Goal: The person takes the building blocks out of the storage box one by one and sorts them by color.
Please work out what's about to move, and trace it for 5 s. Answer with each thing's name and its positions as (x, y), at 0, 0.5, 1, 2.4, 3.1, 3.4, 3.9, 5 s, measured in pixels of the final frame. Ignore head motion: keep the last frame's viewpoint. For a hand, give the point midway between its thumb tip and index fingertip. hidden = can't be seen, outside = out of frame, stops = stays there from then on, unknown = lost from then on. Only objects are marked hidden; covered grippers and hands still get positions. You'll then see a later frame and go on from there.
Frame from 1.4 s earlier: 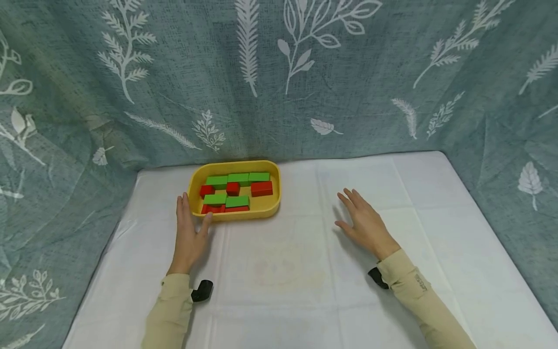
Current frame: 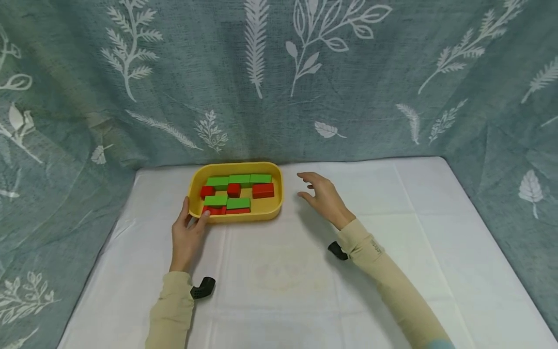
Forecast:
green rectangular block: (261, 178) (261, 178) (261, 178) (259, 180) (273, 173) (283, 173) (295, 171) (302, 184)
right hand: (286, 184) (265, 177) (254, 177) (251, 174) (265, 169) (276, 168) (288, 167) (295, 179)

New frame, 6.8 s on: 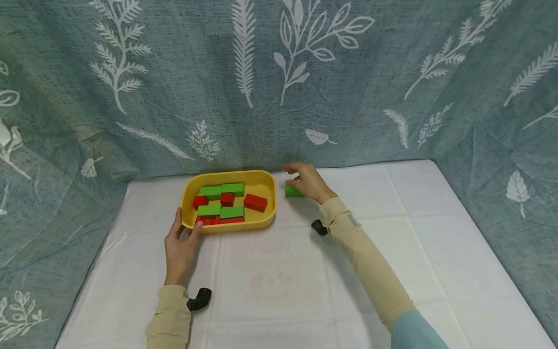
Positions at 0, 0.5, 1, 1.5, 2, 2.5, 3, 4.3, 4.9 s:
green rectangular block: (233, 188) (233, 188) (233, 188) (233, 188) (232, 188) (232, 186) (237, 183) (264, 176) (280, 176)
right hand: (273, 175) (257, 174) (239, 182) (233, 184) (227, 190) (227, 182) (231, 180) (259, 172) (276, 172)

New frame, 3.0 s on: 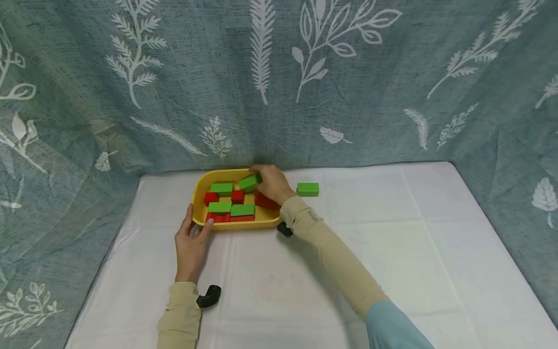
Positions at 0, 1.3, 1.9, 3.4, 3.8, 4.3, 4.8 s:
green rectangular block: (248, 181) (277, 175) (294, 175) (343, 187) stops
right hand: (242, 178) (272, 170) (288, 171) (334, 181) (334, 182) (333, 180) (320, 177)

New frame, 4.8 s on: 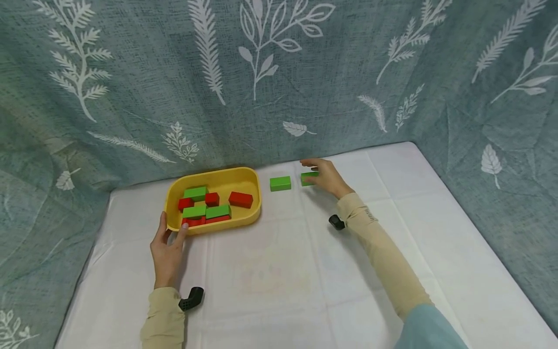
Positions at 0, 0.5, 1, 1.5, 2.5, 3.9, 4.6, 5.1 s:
green rectangular block: (218, 211) (218, 211) (218, 211) (218, 211) (216, 209) (262, 184) (287, 176) (311, 170)
right hand: (289, 171) (265, 175) (234, 186) (215, 206) (212, 203) (255, 178) (281, 171) (303, 166)

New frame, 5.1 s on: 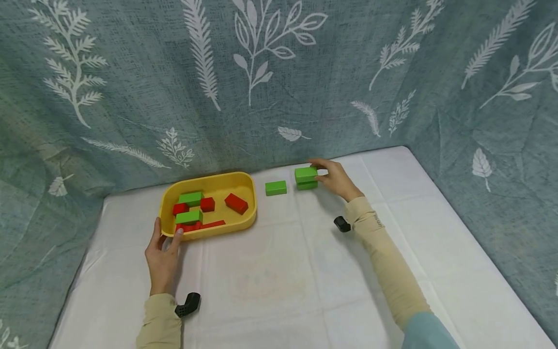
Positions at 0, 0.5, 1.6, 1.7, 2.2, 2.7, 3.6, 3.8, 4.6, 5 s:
green rectangular block: (306, 174) (330, 171) (337, 178) stops
right hand: (299, 170) (323, 168) (330, 172) (329, 171) (321, 169) (296, 169) (227, 184) (210, 196) (186, 212) (185, 211)

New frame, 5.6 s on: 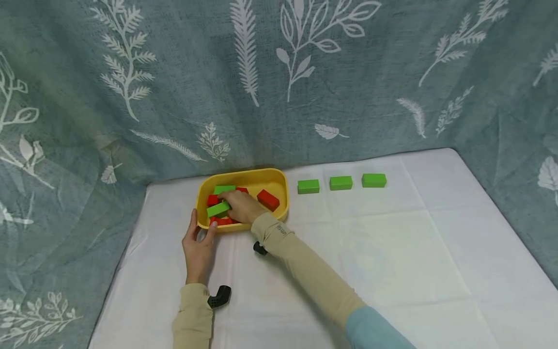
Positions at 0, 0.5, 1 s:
green rectangular block: (218, 209) (226, 207) (240, 199)
right hand: (214, 204) (220, 198) (236, 191)

